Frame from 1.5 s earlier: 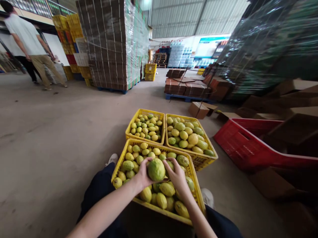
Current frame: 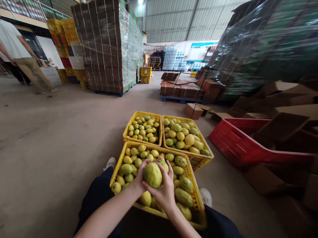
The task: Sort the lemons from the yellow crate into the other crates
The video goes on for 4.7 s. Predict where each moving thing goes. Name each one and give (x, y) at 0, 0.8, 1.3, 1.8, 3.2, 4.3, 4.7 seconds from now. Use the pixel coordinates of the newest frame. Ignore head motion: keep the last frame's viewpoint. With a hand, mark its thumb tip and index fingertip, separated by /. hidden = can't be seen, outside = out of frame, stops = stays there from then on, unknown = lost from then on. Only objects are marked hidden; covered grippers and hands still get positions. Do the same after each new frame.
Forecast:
large bumpy green lemon: (153, 175) (150, 187) (170, 172) (170, 170) (167, 176) (158, 165) (166, 162)
small light green lemon: (163, 167) (151, 169) (150, 163) (146, 161) (145, 169) (138, 166) (143, 162)
left hand: (153, 160)/(161, 159) (148, 160)/(151, 162) (146, 155)/(150, 156) (141, 152)/(145, 150) (145, 160)/(146, 159) (134, 161)/(141, 161) (140, 157)/(146, 156)
right hand: (144, 180)/(155, 164) (142, 199)/(149, 173) (173, 163)/(169, 160) (176, 160)/(169, 162) (168, 163)/(165, 163) (163, 163)/(155, 159) (172, 159)/(160, 158)

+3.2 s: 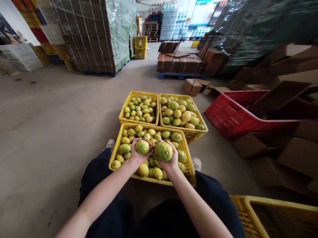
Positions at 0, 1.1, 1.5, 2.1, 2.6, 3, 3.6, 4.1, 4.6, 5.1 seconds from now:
large bumpy green lemon: (163, 151) (155, 142) (162, 139) (162, 140) (165, 138) (175, 140) (170, 146) (165, 152) (160, 147) (158, 142)
small light green lemon: (143, 147) (136, 145) (140, 141) (143, 137) (146, 136) (144, 135) (141, 144) (136, 150) (140, 142) (137, 138)
left hand: (142, 139)/(143, 138) (132, 141)/(138, 140) (136, 137)/(143, 135) (136, 133)/(148, 134) (142, 132)/(151, 132) (138, 130)/(148, 130) (139, 134)/(140, 136) (136, 138)/(135, 141) (138, 135)/(142, 135) (134, 132)/(141, 133)
right hand: (165, 140)/(161, 140) (159, 140)/(152, 137) (169, 136)/(157, 135) (168, 135)/(157, 135) (171, 134)/(162, 134) (186, 133)/(172, 132) (176, 136)/(170, 136) (167, 140)/(165, 141) (163, 138)/(159, 136) (160, 145)/(158, 131)

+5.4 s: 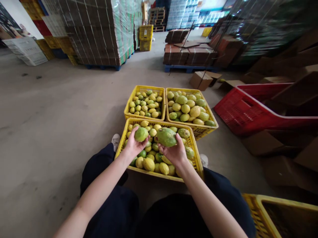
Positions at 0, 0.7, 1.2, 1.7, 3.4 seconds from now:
large bumpy green lemon: (167, 138) (165, 138) (168, 135) (174, 141) (178, 140)
left hand: (138, 127)/(145, 128) (142, 127)/(148, 128) (142, 128)/(150, 128) (143, 128)/(154, 130) (142, 128)/(148, 127)
right hand: (170, 135)/(163, 130) (171, 134)/(166, 130) (170, 135)/(168, 128) (175, 134)/(169, 130) (184, 131)/(174, 129)

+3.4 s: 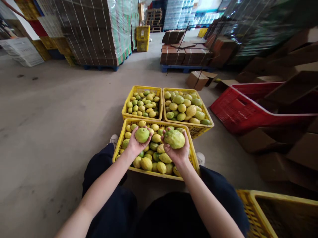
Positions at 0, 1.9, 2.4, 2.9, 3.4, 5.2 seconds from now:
large bumpy green lemon: (174, 139) (177, 140) (173, 146) (178, 146) (191, 167) (186, 92)
left hand: (140, 127)/(145, 127) (141, 149)/(137, 149) (138, 147)/(136, 143) (140, 161)/(140, 156) (139, 152)/(140, 147) (136, 138)/(137, 137)
right hand: (181, 130)/(170, 128) (183, 133)/(177, 132) (177, 139)/(174, 138) (183, 140)/(177, 137) (196, 158)/(191, 157) (183, 96)/(182, 96)

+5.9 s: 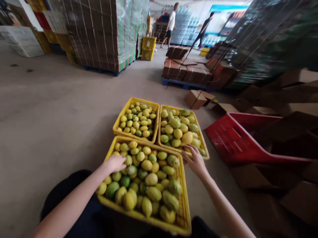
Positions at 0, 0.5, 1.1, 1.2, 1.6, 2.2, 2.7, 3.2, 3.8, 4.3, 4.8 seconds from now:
yellow lemon: (131, 199) (131, 199) (131, 199) (131, 199) (129, 201) (133, 167) (141, 163) (147, 173) (141, 168) (139, 158) (140, 158)
oval yellow-green lemon: hidden hidden (123, 161) (129, 163) (160, 187) (163, 176) (156, 175) (164, 172) (157, 172) (153, 166) (155, 166)
left hand: (125, 166)/(124, 163) (115, 175)/(117, 167) (126, 170)/(122, 157) (132, 169)/(128, 159) (127, 207)/(129, 190) (135, 155)/(139, 165) (140, 156)/(142, 155) (153, 183)/(155, 166) (143, 163)/(145, 161) (137, 148)/(142, 156) unknown
right hand: (182, 151)/(181, 147) (152, 197)/(151, 187) (143, 182)/(145, 171) (143, 178)/(146, 166) (160, 172)/(158, 175) (166, 167)/(162, 170) (158, 171)/(155, 171) (173, 164)/(156, 168) (165, 162)/(152, 162) (157, 156)/(145, 165) (153, 161)/(154, 159)

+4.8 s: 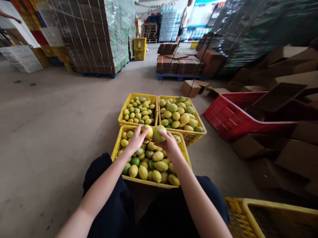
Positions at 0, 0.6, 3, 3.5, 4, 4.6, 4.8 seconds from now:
yellow lemon: (147, 132) (148, 129) (136, 132) (137, 134) (140, 136) stops
oval yellow-green lemon: (160, 134) (163, 131) (161, 141) (162, 141) (160, 141) (158, 137) (158, 137)
right hand: (157, 130)/(158, 131) (155, 135)/(168, 126) (163, 135)/(159, 135) (163, 133)/(158, 132) stops

